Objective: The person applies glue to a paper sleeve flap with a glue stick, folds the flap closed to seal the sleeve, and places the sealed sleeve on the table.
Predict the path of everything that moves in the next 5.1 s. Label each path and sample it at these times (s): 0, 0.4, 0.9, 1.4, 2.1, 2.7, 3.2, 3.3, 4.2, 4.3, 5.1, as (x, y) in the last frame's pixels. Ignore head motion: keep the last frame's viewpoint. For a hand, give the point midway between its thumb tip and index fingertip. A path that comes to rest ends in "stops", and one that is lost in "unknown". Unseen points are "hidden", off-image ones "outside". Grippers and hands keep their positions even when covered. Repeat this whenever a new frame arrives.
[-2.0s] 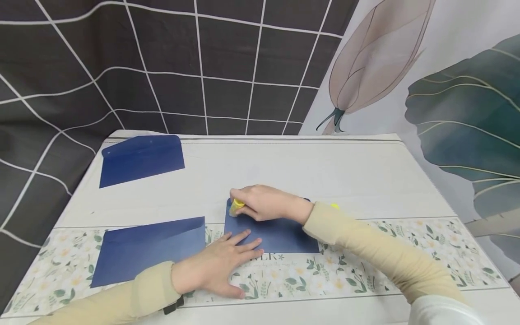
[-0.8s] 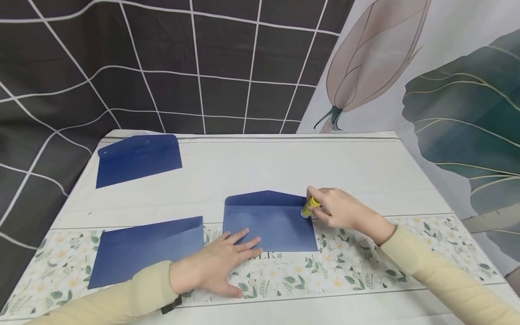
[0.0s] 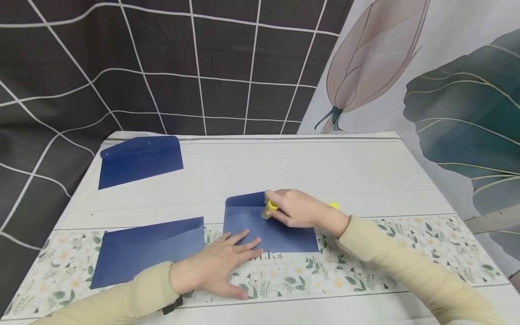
yellow glue stick: (269, 209) (275, 216) (260, 210) (288, 210) (298, 208) (254, 206) (230, 209) (232, 209) (250, 208) (257, 206) (302, 207)
right hand: (270, 212) (275, 216) (261, 214) (290, 210) (300, 210) (255, 209) (232, 211) (236, 211) (252, 208) (258, 207) (305, 207)

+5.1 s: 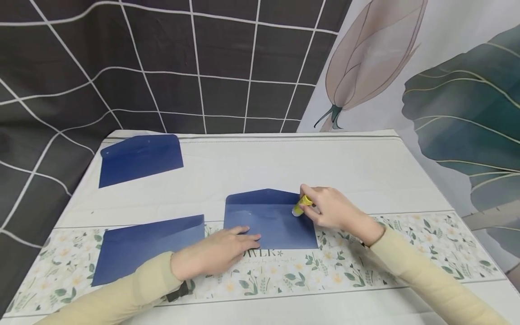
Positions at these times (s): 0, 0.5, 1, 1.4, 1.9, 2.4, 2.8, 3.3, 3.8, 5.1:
yellow glue stick: (302, 205) (320, 198) (318, 183) (313, 181) (309, 177) (299, 169) (283, 184) (282, 193) (282, 197) (281, 199)
left hand: (255, 252) (255, 250) (260, 216) (265, 209) (266, 213) (266, 220) (271, 231) (271, 235) (271, 237) (259, 236)
right hand: (305, 205) (324, 198) (325, 183) (320, 179) (317, 175) (311, 171) (294, 184) (293, 193) (291, 196) (292, 199)

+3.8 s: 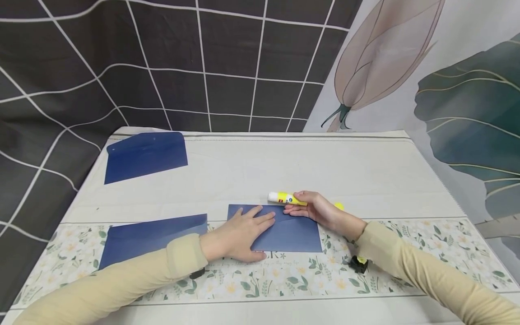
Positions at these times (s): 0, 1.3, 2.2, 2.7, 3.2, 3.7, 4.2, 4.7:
left hand: (275, 239) (262, 238) (290, 240) (284, 239) (253, 235) (256, 226) (277, 235) (262, 239)

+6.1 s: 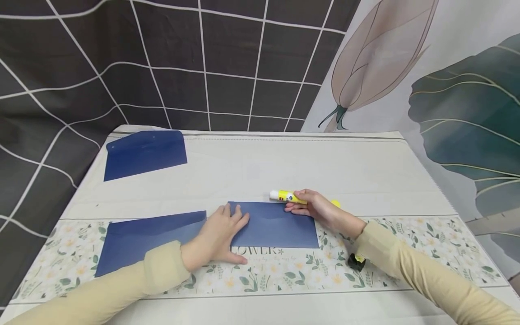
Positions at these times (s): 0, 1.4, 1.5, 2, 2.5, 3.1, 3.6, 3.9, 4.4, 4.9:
yellow glue stick: (288, 197) (289, 197) (290, 197) (294, 196) (286, 196) (286, 196) (291, 196) (293, 196) (293, 191) (309, 182)
left hand: (250, 239) (250, 223) (249, 223) unknown
right hand: (297, 197) (298, 197) (299, 197) (303, 195) (296, 196) (295, 196) (299, 196) (301, 196) (303, 191) (320, 183)

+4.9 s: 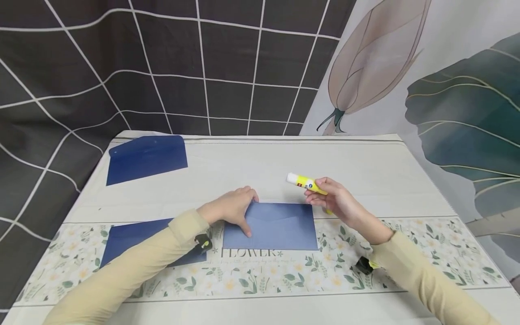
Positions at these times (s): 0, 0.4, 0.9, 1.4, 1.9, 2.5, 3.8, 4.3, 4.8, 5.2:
yellow glue stick: (306, 183) (314, 184) (318, 189) (327, 191) (331, 192) (333, 194) (330, 197) (330, 198) (334, 198) (329, 198)
blue paper envelope: (270, 226) (264, 229) (216, 216) (166, 226) (153, 237) (171, 234) stops
blue paper envelope: (147, 161) (147, 161) (147, 161) (147, 161) (147, 161) (147, 161) hidden (149, 162) (157, 152) (164, 145)
left hand: (258, 220) (253, 205) (207, 192) (161, 208) (148, 219) (138, 198) unknown
right hand: (317, 184) (325, 185) (329, 190) (339, 194) (343, 196) (344, 198) (342, 201) (342, 202) (345, 202) (341, 202)

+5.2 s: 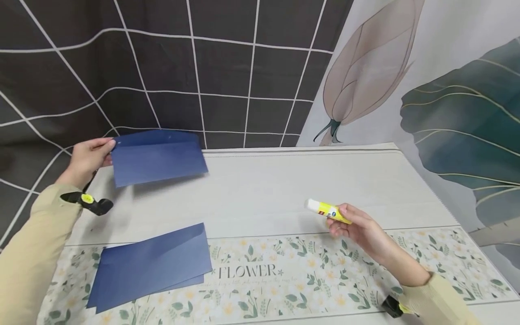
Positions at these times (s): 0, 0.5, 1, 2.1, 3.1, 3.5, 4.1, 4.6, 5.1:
yellow glue stick: (328, 210) (329, 212) (330, 214) (327, 218) (328, 219) (324, 221) (315, 230) (310, 229) (304, 231)
blue paper envelope: (158, 159) (212, 169) (258, 209) (277, 249) (277, 254) stops
left hand: (117, 141) (172, 145) (219, 174) (241, 216) (248, 218) (263, 281) (267, 304) (270, 301) (269, 298)
right hand: (341, 215) (342, 215) (345, 216) (341, 219) (342, 219) (335, 221) (316, 231) (312, 232) (304, 233)

